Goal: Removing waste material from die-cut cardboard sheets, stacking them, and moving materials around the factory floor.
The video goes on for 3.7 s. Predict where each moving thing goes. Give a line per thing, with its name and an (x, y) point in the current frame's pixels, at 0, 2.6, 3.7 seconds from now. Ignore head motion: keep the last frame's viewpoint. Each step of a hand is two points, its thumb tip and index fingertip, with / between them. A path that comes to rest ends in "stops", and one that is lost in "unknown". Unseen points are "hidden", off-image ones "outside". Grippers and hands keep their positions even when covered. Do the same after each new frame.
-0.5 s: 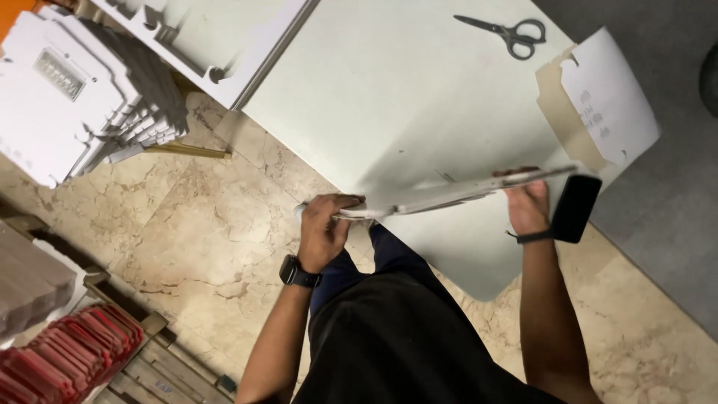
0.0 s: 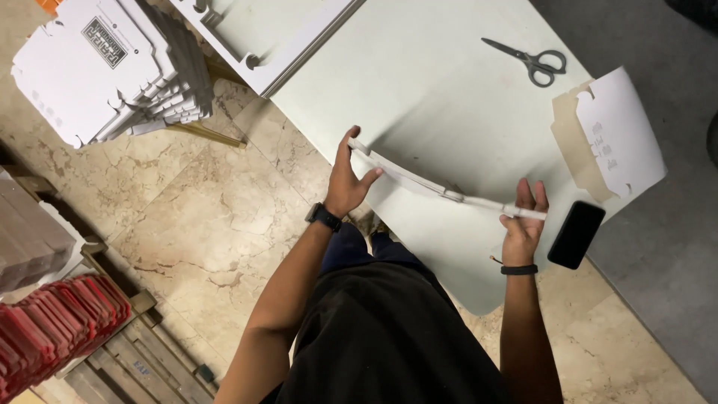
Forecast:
folded white printed cardboard box blank: (609, 135) outside outside
right hand: (500, 215)/(539, 185) (639, 268)/(694, 260) outside

